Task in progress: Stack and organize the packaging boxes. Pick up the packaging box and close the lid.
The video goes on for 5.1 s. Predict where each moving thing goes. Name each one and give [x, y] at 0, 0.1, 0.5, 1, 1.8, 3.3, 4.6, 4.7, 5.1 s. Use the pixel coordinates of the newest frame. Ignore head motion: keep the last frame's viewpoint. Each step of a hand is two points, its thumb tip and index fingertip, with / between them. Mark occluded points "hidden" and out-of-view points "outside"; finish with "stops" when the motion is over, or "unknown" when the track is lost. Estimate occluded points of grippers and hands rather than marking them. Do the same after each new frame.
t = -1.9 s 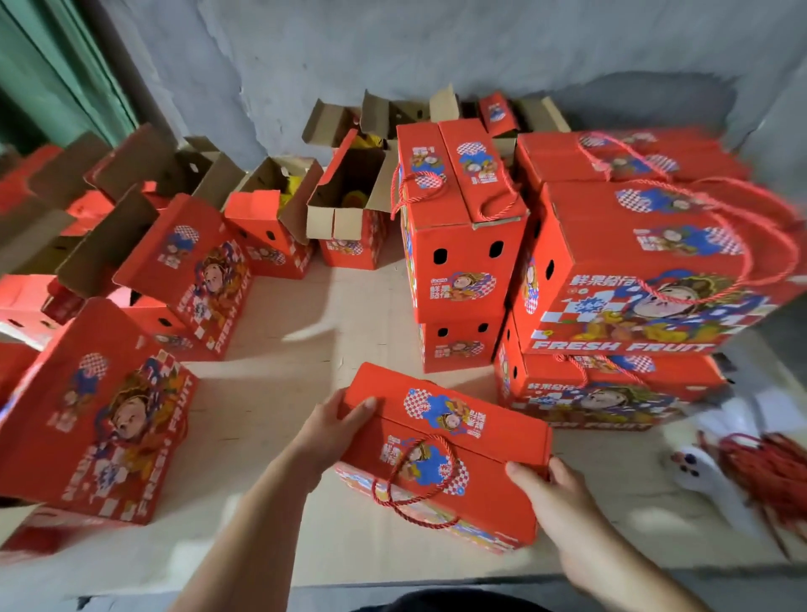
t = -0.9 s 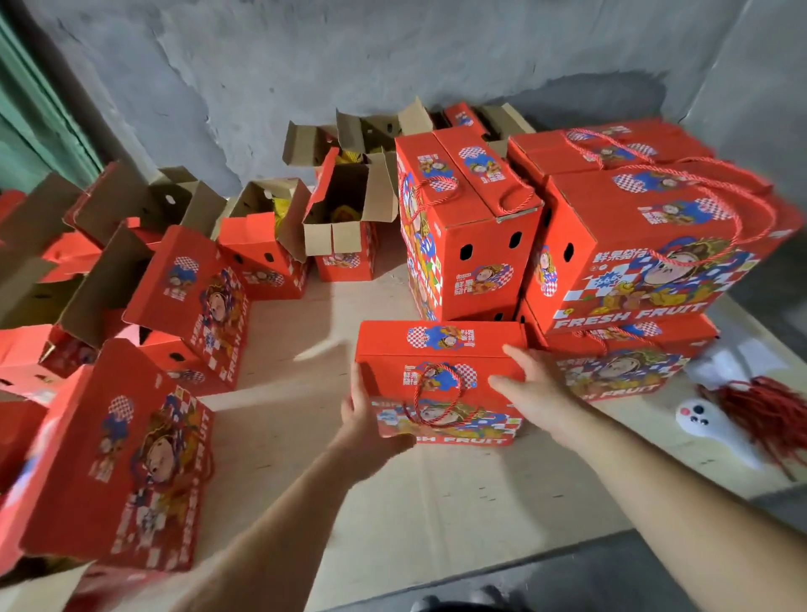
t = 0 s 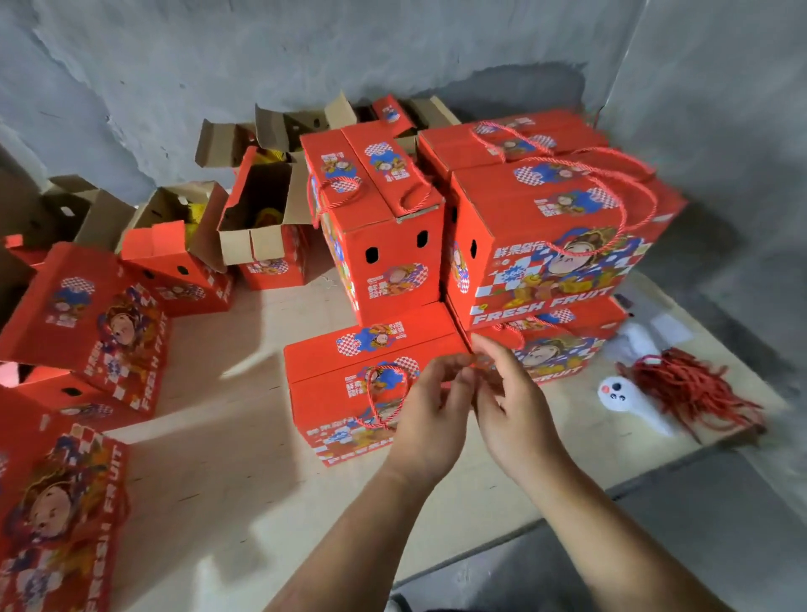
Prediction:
red fruit gift box: [411, 117] [411, 117] [411, 117] [411, 117] [411, 117] [419, 126] [517, 141] [514, 147] [517, 153]
left hand: [464, 371]/[475, 363] [514, 360]/[527, 352] [777, 332]/[784, 326] [783, 220]/[787, 211] [745, 153]/[740, 138] [489, 170]/[489, 168] [507, 144]/[502, 160] [490, 145]/[484, 168] [505, 166]/[504, 177]
right hand: [475, 378]/[471, 335] [525, 367]/[521, 328] outside/[791, 310] outside/[806, 198] [742, 166]/[721, 145] [435, 148]/[429, 148] [546, 85]/[513, 115] [544, 100]/[521, 124] [524, 127]/[527, 145]

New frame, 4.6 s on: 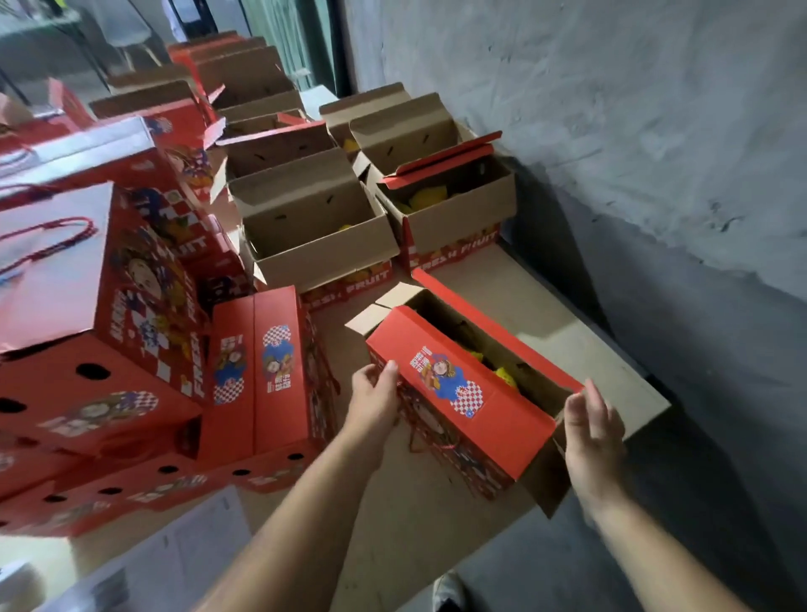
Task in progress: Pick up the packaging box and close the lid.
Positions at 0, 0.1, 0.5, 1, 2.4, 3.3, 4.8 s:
red fruit gift box: [469, 394] [466, 395] [484, 410] [485, 457] outside outside outside
left hand: [395, 360]/[392, 370] [381, 330]/[382, 348] [360, 372]/[374, 386] [368, 418]/[379, 421] outside outside outside
right hand: [580, 398]/[582, 379] [555, 413]/[581, 407] [567, 414]/[562, 445] [581, 477]/[587, 488] outside outside outside

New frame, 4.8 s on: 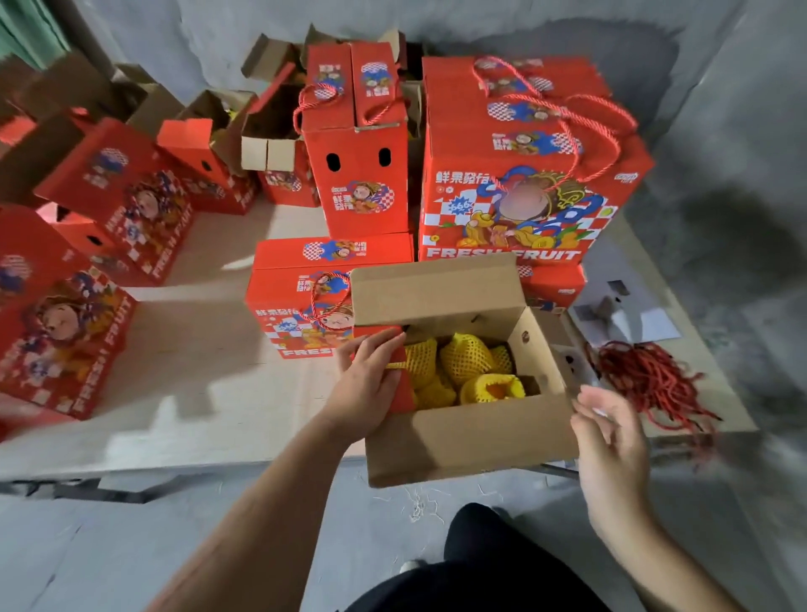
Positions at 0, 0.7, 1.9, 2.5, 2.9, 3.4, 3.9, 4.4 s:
left hand: [392, 365]/[401, 335] [379, 367]/[388, 337] [352, 336]/[377, 328] [447, 415]/[411, 340] [411, 361]/[365, 343] [422, 348]/[399, 310] [425, 352]/[403, 309] [437, 377]/[416, 342]
right hand: [578, 413]/[574, 392] [563, 336]/[543, 337] [519, 356]/[551, 313] [526, 237]/[509, 253] [484, 354]/[481, 308] [481, 344]/[474, 300] [479, 352]/[470, 305] [472, 362]/[483, 308]

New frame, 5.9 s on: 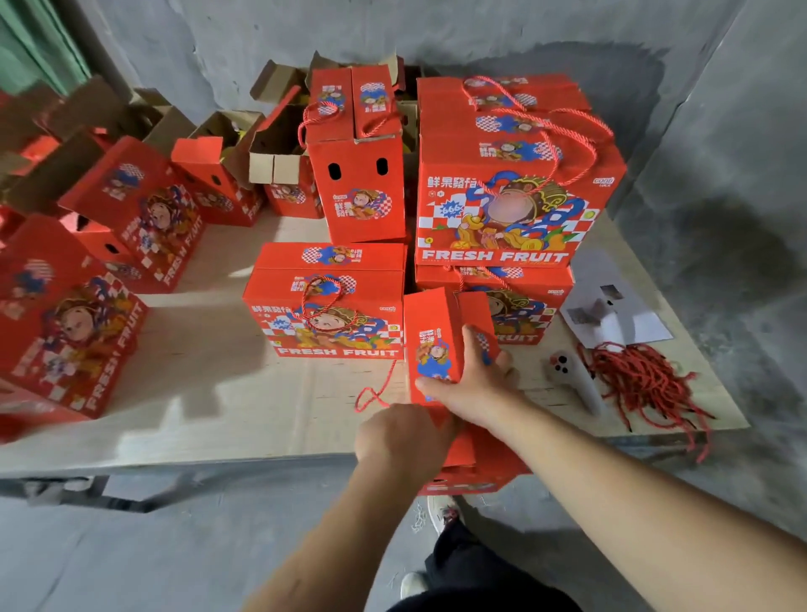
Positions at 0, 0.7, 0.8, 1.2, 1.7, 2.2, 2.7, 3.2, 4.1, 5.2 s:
red fruit gift box: [456, 385] [481, 393] [485, 393] [472, 376] stops
left hand: [460, 416]/[414, 428] [379, 335]/[379, 301] [397, 327]/[392, 305] [437, 377]/[401, 331] [429, 396]/[403, 344] [438, 394]/[405, 339] [405, 362]/[390, 355] [440, 338]/[430, 303] [440, 349]/[423, 326] [478, 409]/[447, 350]
right hand: [417, 379]/[468, 326] [470, 427]/[470, 330] [488, 431]/[471, 333] [458, 406]/[430, 326] [483, 344]/[481, 312] [500, 315]/[494, 300] [498, 336]/[493, 303] [497, 351]/[481, 315] [488, 358]/[479, 313] [495, 345]/[482, 308]

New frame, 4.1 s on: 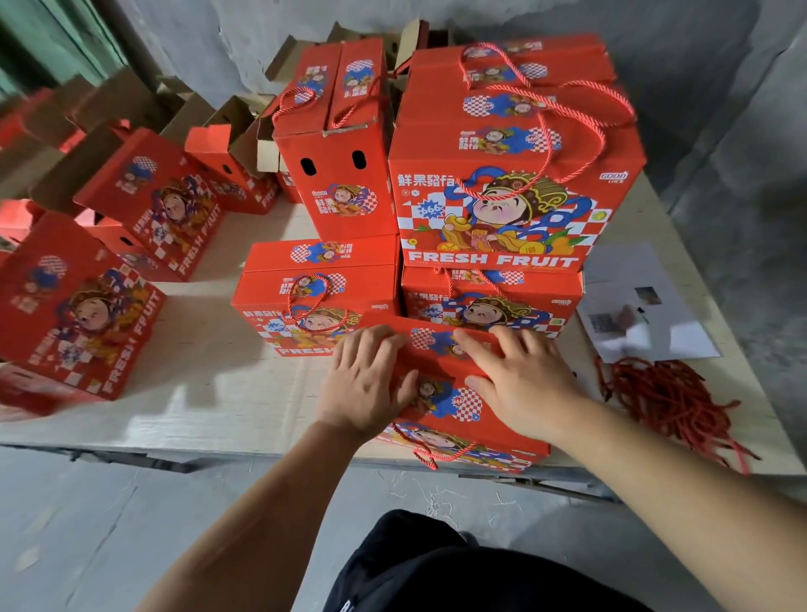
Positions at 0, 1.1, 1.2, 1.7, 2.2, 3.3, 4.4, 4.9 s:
left hand: [412, 368]/[398, 340] [448, 438]/[422, 368] [450, 436]/[420, 366] [418, 383]/[403, 365] [438, 444]/[421, 370] [419, 363]/[408, 313] [447, 426]/[410, 340] [421, 366]/[389, 321]
right hand: [467, 380]/[463, 328] [472, 369]/[468, 322] [471, 367]/[470, 319] [469, 381]/[459, 329] [465, 376]/[454, 326] [458, 384]/[456, 318] [457, 459]/[477, 379] [498, 461]/[489, 385]

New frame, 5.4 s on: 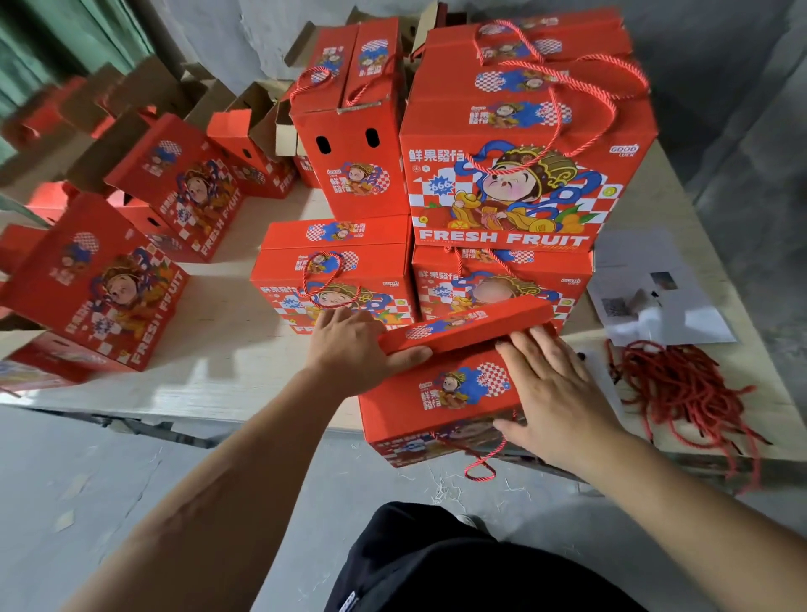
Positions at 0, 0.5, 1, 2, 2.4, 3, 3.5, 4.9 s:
red fruit gift box: [464, 382] [460, 381] [462, 384] [462, 380] [458, 377] [468, 375] [467, 368] [449, 374]
left hand: [430, 352]/[377, 344] [432, 358]/[398, 333] [423, 344]/[406, 333] [479, 429]/[442, 337] [485, 432]/[419, 374] [482, 422]/[436, 355] [475, 415]/[437, 352] [438, 418]/[420, 324]
right hand: [489, 427]/[501, 345] [503, 430]/[513, 367] [477, 440]/[507, 363] [472, 432]/[474, 320] [475, 436]/[476, 337] [481, 352]/[452, 303] [474, 356]/[419, 314] [453, 339]/[449, 300]

